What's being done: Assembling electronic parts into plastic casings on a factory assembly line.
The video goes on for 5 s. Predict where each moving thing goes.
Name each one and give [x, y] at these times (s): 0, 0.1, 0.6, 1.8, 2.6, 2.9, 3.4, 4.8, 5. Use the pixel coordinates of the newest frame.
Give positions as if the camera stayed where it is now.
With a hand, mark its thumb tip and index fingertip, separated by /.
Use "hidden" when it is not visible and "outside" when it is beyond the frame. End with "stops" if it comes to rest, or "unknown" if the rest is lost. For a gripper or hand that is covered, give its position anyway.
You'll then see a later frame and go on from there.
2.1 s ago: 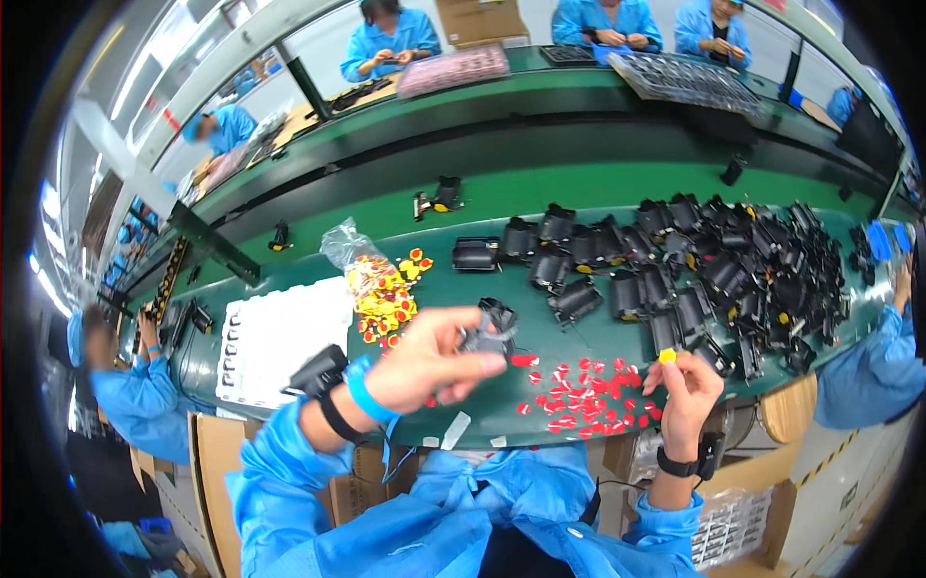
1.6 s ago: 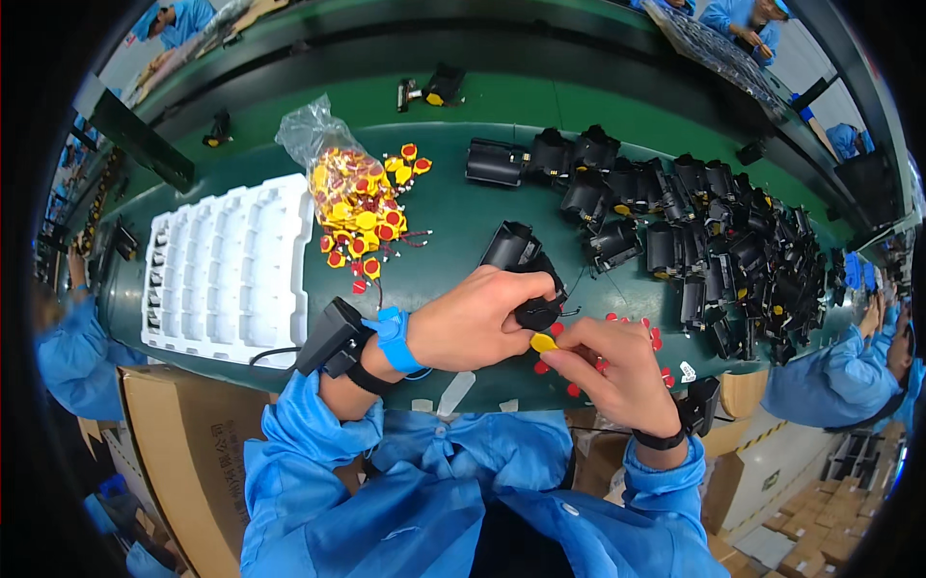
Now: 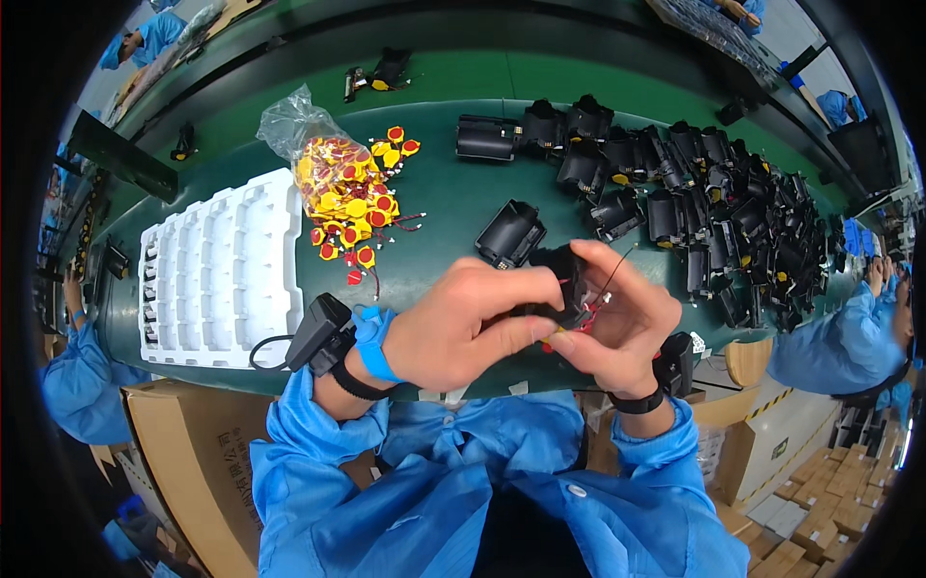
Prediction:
black plastic casing: [557, 286] [563, 272] [548, 126] [566, 63] stops
yellow wired disc: hidden hidden [544, 165] [568, 80] stops
left hand: [550, 332]/[545, 315] [548, 322]/[546, 309] [479, 288]/[452, 196] [152, 321]/[158, 303] [152, 335]/[147, 334] [149, 340]/[145, 338] [134, 341]/[128, 332] [507, 306]/[521, 279] [503, 298]/[496, 276]
right hand: [552, 334]/[575, 238] [558, 319]/[582, 220] [571, 171]/[546, 86] [660, 323]/[652, 317] [631, 311]/[625, 308] [640, 319]/[637, 316] [643, 310]/[641, 306] [534, 375]/[519, 307] [532, 358]/[501, 304]

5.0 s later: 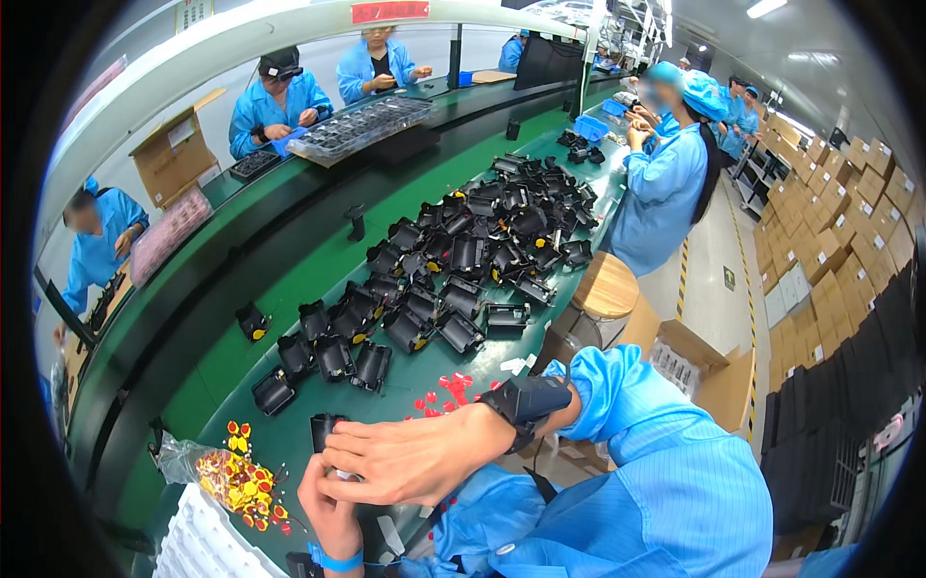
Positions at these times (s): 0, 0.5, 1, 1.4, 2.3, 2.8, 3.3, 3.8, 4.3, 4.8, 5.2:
yellow wired disc: hidden hidden hidden hidden hidden hidden [364, 517] [432, 513] [451, 492] [489, 351] [498, 359]
small black and metal module: hidden [333, 473] [206, 349] [195, 400] stops
white paper strip: [358, 487] [342, 474] [329, 463] [312, 500] hidden hidden hidden hidden hidden hidden hidden
left hand: [352, 474]/[340, 466] [358, 469]/[345, 465] [334, 461]/[324, 451] [307, 501]/[302, 487] [350, 458]/[335, 458] [279, 488]/[262, 475] [379, 533]/[369, 520] [435, 525]/[434, 521] [424, 515]/[424, 512] [404, 426]/[389, 420] [296, 274]/[275, 295]
right hand: [395, 491]/[333, 484] [379, 487]/[341, 474] [223, 356]/[192, 334] [315, 477]/[292, 459] [508, 457]/[500, 451] [397, 485]/[387, 486] [370, 511]/[382, 522] [427, 501]/[439, 521] [448, 474]/[458, 499] [495, 341]/[503, 364] [501, 350]/[505, 367]

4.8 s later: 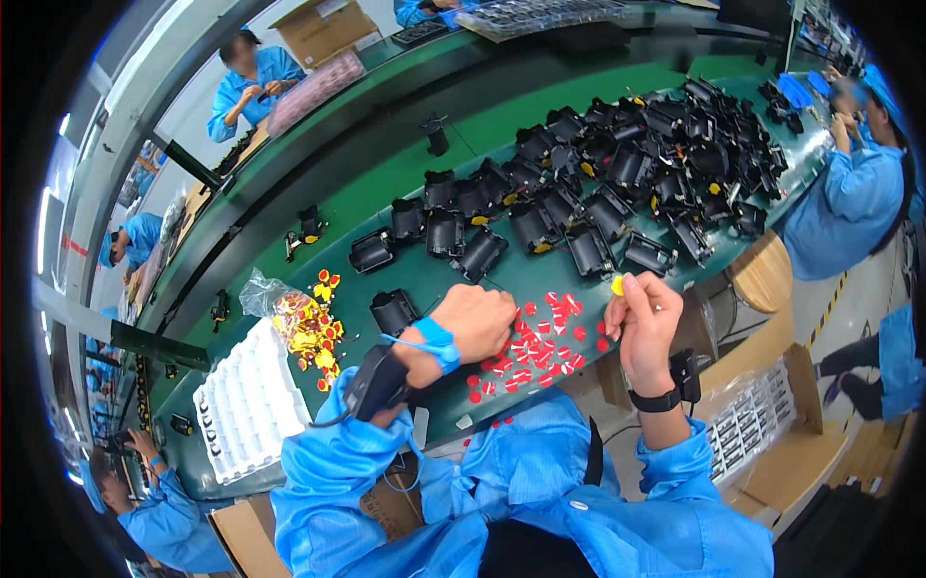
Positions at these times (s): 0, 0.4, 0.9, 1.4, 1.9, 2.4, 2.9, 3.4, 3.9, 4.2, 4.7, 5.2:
black plastic casing: [435, 137] [435, 137] [428, 155] [436, 351] [416, 348] [403, 349] [389, 368] [340, 224] [323, 209] stops
yellow wired disc: [619, 286] [621, 295] [612, 296] [470, 369] [418, 366] [411, 370] [376, 318] [347, 268] [323, 223] stops
small black and metal module: hidden hidden hidden hidden hidden hidden hidden hidden hidden [223, 435] [302, 423] [395, 406]
white paper strip: hidden hidden hidden hidden hidden hidden hidden hidden hidden hidden [310, 402] [434, 420]
left hand: [497, 324]/[484, 312] [436, 136]/[410, 153] [452, 154]/[442, 164] [478, 371]/[467, 343] [466, 378]/[465, 354] [462, 383]/[464, 359] [456, 388]/[459, 371] [380, 383]/[353, 354] [217, 437]/[212, 426] [226, 448]/[224, 437] [314, 438]/[301, 415] [408, 426]/[406, 402]
right hand: [629, 278]/[626, 307] [633, 291]/[628, 311] [628, 288]/[623, 307] [521, 357]/[522, 359] [479, 366]/[484, 362] [480, 370]/[494, 374] [474, 387]/[463, 318] [417, 203]/[383, 167] [456, 122]/[416, 90] [480, 260]/[421, 250] [439, 432]/[393, 397] [455, 435]/[404, 369]

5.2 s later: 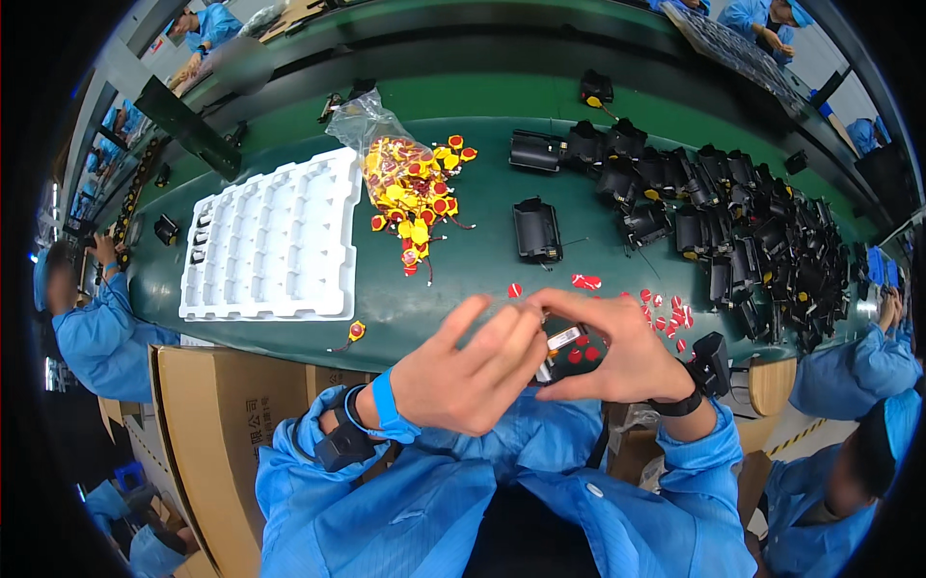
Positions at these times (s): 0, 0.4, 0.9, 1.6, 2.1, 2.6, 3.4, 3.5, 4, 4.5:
yellow wired disc: hidden hidden hidden hidden hidden hidden [521, 319] [540, 318] [537, 353] [564, 392]
small black and metal module: [557, 347] [568, 357] [541, 340] [445, 88] stops
white paper strip: [544, 370] [540, 358] [502, 349] [456, 337] [696, 407] hidden hidden hidden hidden hidden
left hand: [501, 362]/[525, 337] [567, 364]/[567, 325] [554, 349]/[554, 324] [444, 339]/[456, 324] [541, 366]/[549, 351] [420, 243]/[407, 224] [507, 334]/[512, 313] [518, 343]/[526, 321] [532, 362]/[532, 360] [547, 404]/[553, 395]
right hand: [550, 393]/[535, 298] [551, 397]/[553, 316] [575, 359]/[582, 317] [503, 166]/[514, 144] [683, 413]/[693, 406] [596, 395]/[598, 392] [522, 351]/[519, 326] [540, 337]/[539, 314] [558, 362]/[555, 348] [578, 392]/[567, 404]

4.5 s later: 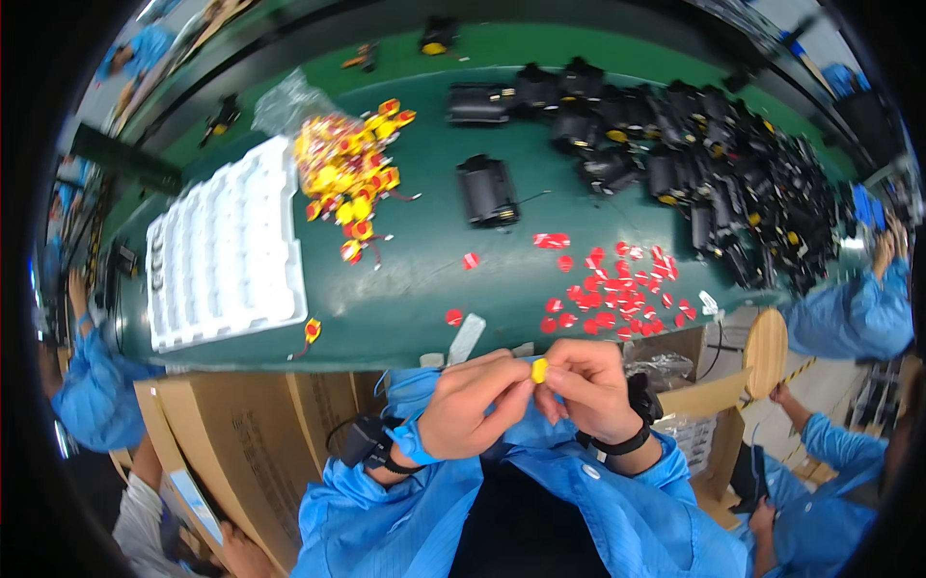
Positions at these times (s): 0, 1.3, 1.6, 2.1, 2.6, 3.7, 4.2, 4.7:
yellow wired disc: [540, 371] [668, 279] [549, 348] [561, 293] [565, 279] [643, 251] [651, 245] [666, 244]
left hand: [522, 386]/[527, 376] [541, 318]/[552, 303] [441, 336]/[423, 323] [368, 320]/[350, 315] [415, 262]/[401, 253] [386, 279]/[372, 252] [432, 395]/[432, 408] [376, 387]/[366, 385]
right hand: [555, 370]/[545, 383] [676, 287]/[659, 305] [555, 346]/[545, 329] [565, 295]/[556, 274] [566, 285]/[552, 261] [643, 246]/[641, 249] [655, 259]/[644, 249] [671, 259]/[656, 256]

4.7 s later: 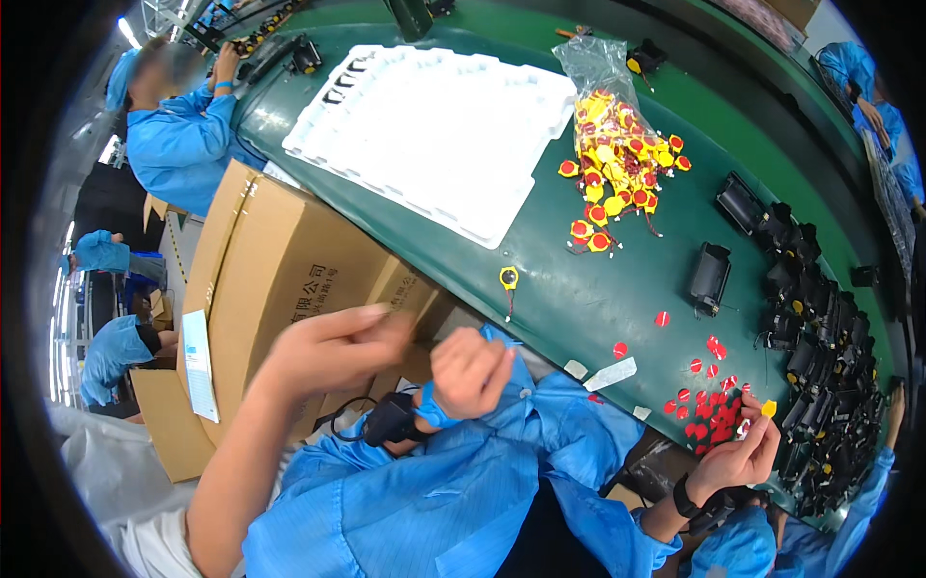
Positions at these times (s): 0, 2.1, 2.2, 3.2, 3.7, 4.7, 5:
black plastic casing: [864, 276] [864, 276] [864, 276] [703, 397] [696, 397] [745, 324] [815, 196]
yellow wired disc: [768, 409] [753, 417] [750, 414] [716, 450] [667, 422] [793, 238] [804, 209]
left hand: [509, 349]/[506, 341] [845, 273]/[833, 242] [852, 258]/[839, 230] [669, 431]/[686, 402] [664, 441]/[682, 418] [597, 416]/[643, 402] [492, 352]/[499, 345]
right hand: [764, 421]/[756, 412] [746, 427]/[749, 430] [746, 426]/[749, 428] [715, 452]/[721, 450] [666, 432]/[676, 427] [744, 356]/[781, 275] [806, 218]/[817, 178]

